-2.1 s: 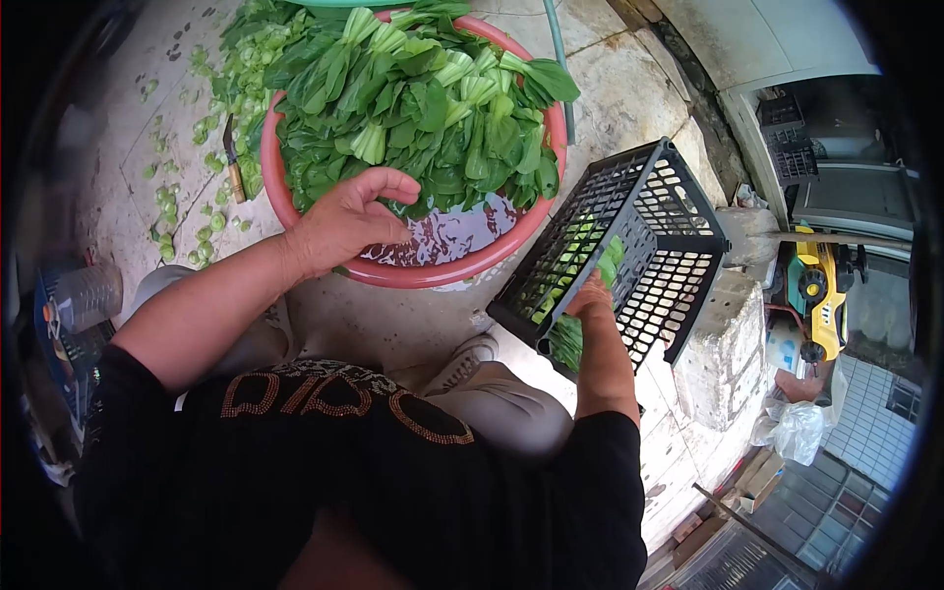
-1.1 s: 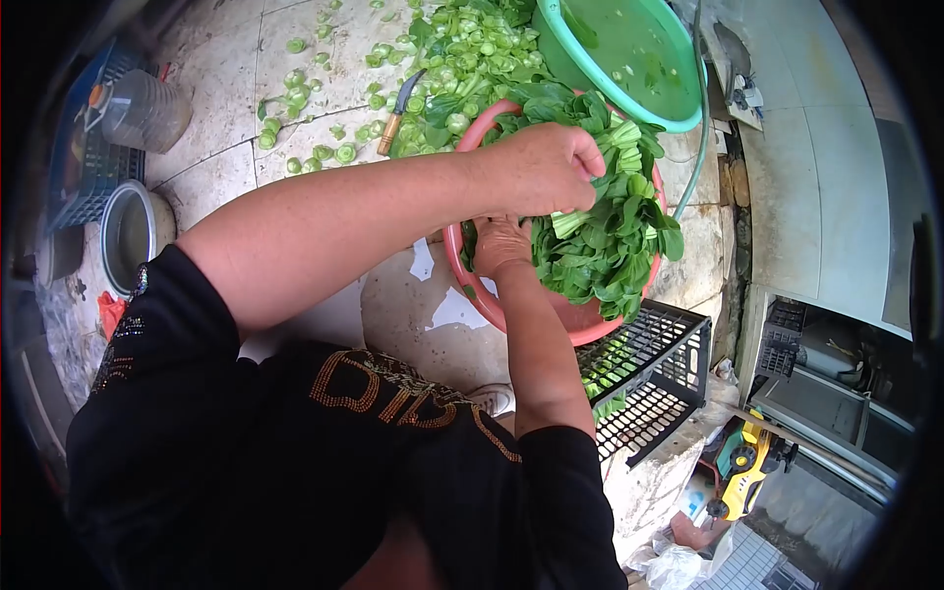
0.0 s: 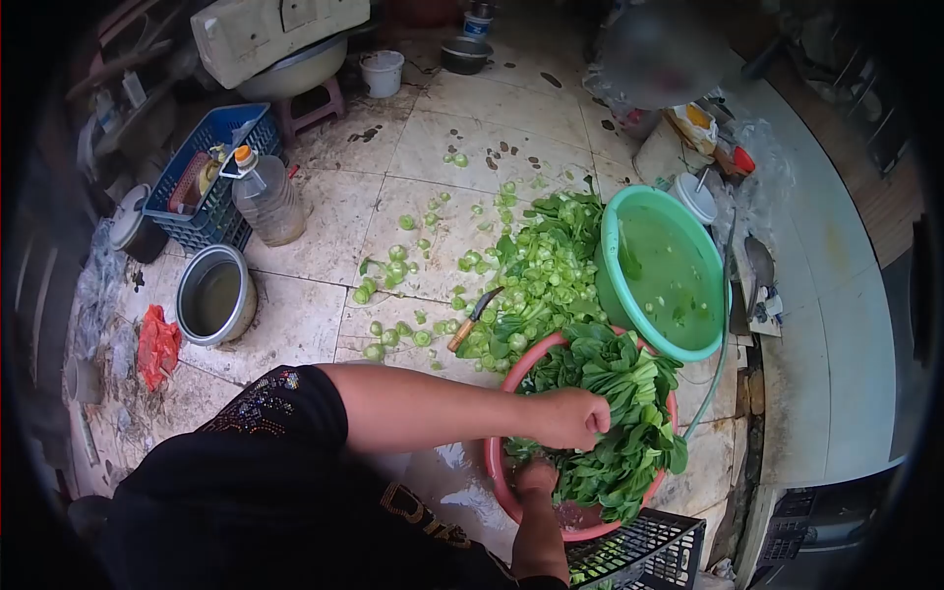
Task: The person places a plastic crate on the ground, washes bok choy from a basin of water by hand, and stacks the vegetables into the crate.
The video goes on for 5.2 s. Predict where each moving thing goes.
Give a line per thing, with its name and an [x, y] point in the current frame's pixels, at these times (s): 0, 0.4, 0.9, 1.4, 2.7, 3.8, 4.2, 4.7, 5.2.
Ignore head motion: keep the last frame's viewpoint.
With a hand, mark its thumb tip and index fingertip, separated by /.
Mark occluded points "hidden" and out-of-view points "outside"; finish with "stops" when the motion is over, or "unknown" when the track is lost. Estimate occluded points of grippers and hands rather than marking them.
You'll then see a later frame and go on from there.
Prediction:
bunch of bok choy: hidden hidden [591, 439] [585, 403] [591, 391] [580, 400] [578, 401] [578, 406] [580, 411]
left hand: [585, 445]/[599, 430] [577, 438]/[586, 423] [586, 453]/[590, 425] [600, 401]/[599, 386] [615, 390]/[619, 372] [599, 403]/[604, 378] [597, 404]/[605, 380] [596, 411]/[601, 385] [597, 414]/[601, 388]
right hand: [519, 465]/[530, 459] [527, 466]/[539, 453] [601, 442]/[614, 425] [516, 476]/[529, 475] [530, 432]/[538, 441] [531, 460]/[540, 460] [535, 470]/[538, 470] [532, 470]/[539, 468] [506, 482]/[509, 481]

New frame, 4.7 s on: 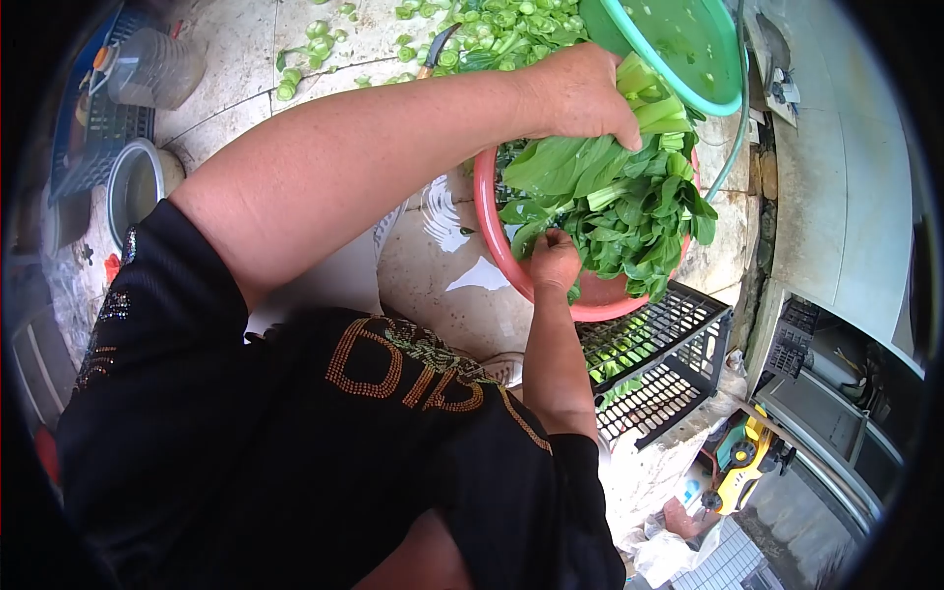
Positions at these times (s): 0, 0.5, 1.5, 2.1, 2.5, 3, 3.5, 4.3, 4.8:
bunch of bok choy: [602, 142] [605, 150] [598, 144] [601, 160] [600, 142] [609, 148] [604, 175] [649, 271] [716, 402]
torn green leaf scrap: hidden [521, 258] [431, 286] stops
left hand: [634, 149]/[631, 113] [635, 153]/[631, 117] [613, 151]/[613, 117] [632, 166]/[622, 139] [626, 155]/[625, 114] [639, 165]/[647, 125] [621, 203]/[642, 159] [651, 324]/[665, 243] [634, 248]/[649, 209]
right hand: [542, 238]/[550, 234] [514, 258]/[516, 256] [533, 227]/[549, 233] [603, 160]/[620, 164] [599, 166]/[621, 151] [560, 271]/[566, 264] [620, 275]/[622, 256] [597, 267]/[645, 239] [703, 394]/[737, 388]

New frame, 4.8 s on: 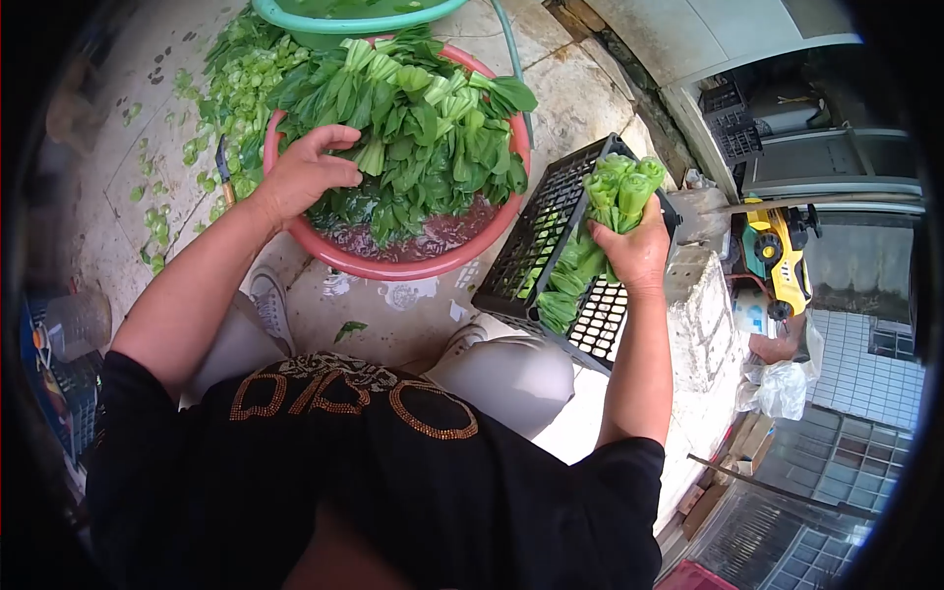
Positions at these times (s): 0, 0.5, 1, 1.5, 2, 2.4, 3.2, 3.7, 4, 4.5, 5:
bunch of bok choy: [608, 218] [622, 217] [570, 217] [566, 210] hidden hidden hidden hidden hidden hidden hidden
bunch of bok choy: hidden hidden hidden hidden hidden hidden [351, 206] [300, 181] [294, 179] [289, 173] [282, 177]
left hand: [353, 176]/[359, 137] [365, 186]/[361, 158] [353, 210]/[345, 188] [341, 181]/[343, 159] [258, 162]/[271, 140] [250, 167]/[263, 149] [279, 197]/[272, 200] [286, 147]/[309, 140] [287, 142]/[303, 134] [286, 141]/[290, 136] [276, 140]/[285, 144]
right hand: [594, 224]/[630, 187] [618, 233]/[641, 202] [563, 221]/[572, 195] [592, 208]/[602, 198] [327, 195]/[353, 190] [359, 231]/[374, 220] [360, 211]/[361, 205] [334, 171]/[340, 157] [309, 189]/[317, 180] [319, 206]/[333, 186] [322, 204]/[329, 195]

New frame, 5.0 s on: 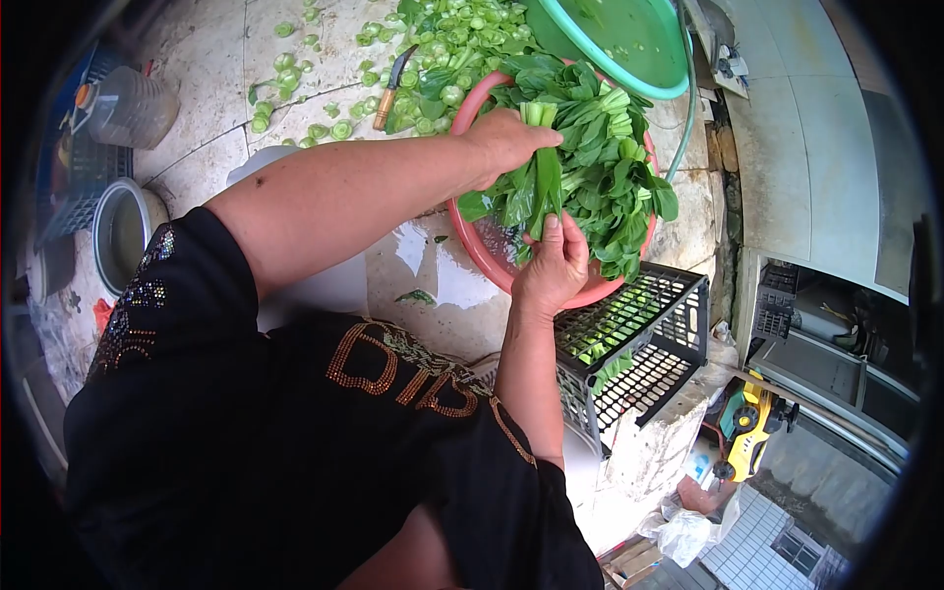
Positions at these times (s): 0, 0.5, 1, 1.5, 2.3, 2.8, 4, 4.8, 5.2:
bunch of bok choy: [531, 165] [529, 116] [549, 138] [550, 135] [526, 150] [526, 150] [512, 170] [535, 133] [535, 133]
small green leaf scrap: hidden [432, 280] [387, 299] stops
left hand: [559, 137]/[548, 137] [553, 82]/[534, 87] [576, 120]/[556, 106] [580, 118]/[557, 108] [562, 141]/[548, 119] [563, 142]/[558, 132] [570, 162]/[551, 146] [562, 131]/[552, 112] [562, 136]/[558, 114]
right hand: [553, 219]/[558, 214] [440, 292]/[449, 273] [518, 245]/[539, 230] [514, 271]/[515, 254] [514, 225]/[523, 216] [540, 168]/[553, 157] [542, 172]/[546, 165] [521, 229]/[535, 227] [528, 208]/[525, 211]

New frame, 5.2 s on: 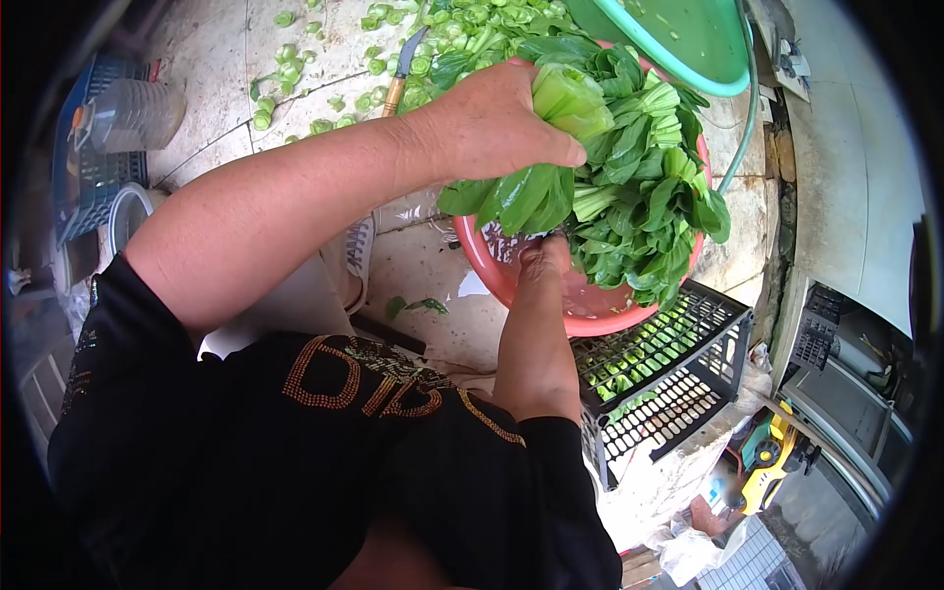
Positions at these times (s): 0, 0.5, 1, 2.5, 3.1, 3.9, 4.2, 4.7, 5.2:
bunch of bok choy: [538, 150] [550, 162] [537, 165] [499, 188] [584, 257] [644, 324] [710, 365] [731, 384] [701, 341]
left hand: [575, 157]/[574, 121] [582, 166]/[581, 125] [571, 171]/[558, 123] [516, 202]/[512, 156] [578, 257]/[578, 188] [600, 379]/[666, 254] [635, 359]/[708, 282] [570, 189]/[577, 151] [543, 227]/[541, 190]
right hand: [555, 218]/[552, 221] [553, 276]/[566, 272] [529, 246]/[540, 229] [542, 236]/[566, 215] [578, 259]/[598, 228] [589, 322]/[664, 279] [682, 385]/[748, 351] [720, 394]/[754, 384] [687, 334]/[714, 315]

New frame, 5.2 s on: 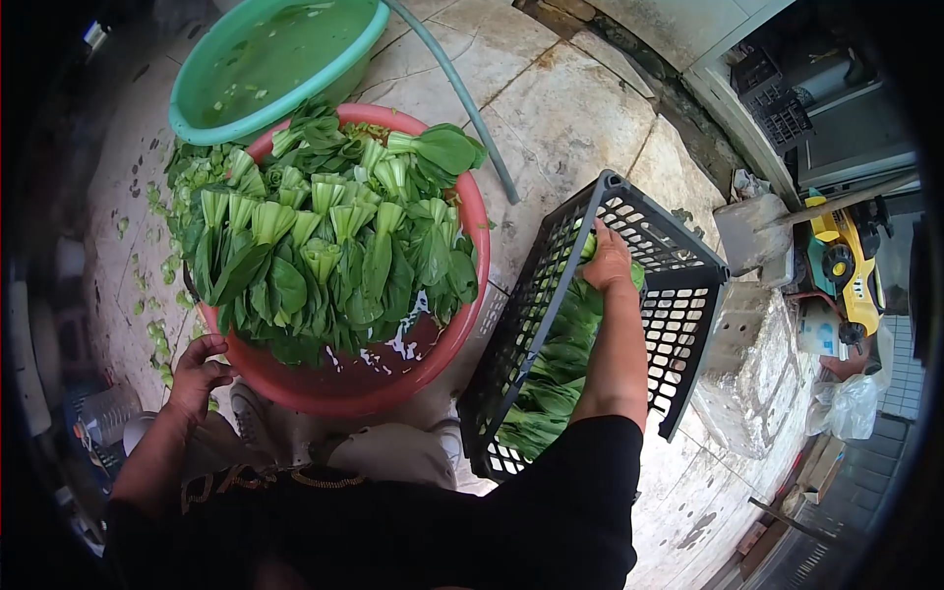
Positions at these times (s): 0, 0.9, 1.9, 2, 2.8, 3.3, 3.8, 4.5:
bunch of bok choy: [608, 263] [587, 268] hidden hidden hidden hidden hidden hidden
left hand: [224, 367]/[222, 339] [228, 373]/[235, 348] [213, 456]/[225, 445] [218, 459]/[233, 448] [226, 479]/[238, 469] [233, 471]/[243, 461] [228, 475]/[237, 466] [230, 480]/[234, 471]
right hand: [579, 273]/[596, 222] [597, 256]/[617, 233] [208, 301]/[190, 268] [219, 308]/[200, 277] [262, 426]/[266, 411] [274, 371]/[275, 346] [326, 378]/[333, 354] [286, 357]/[309, 341]

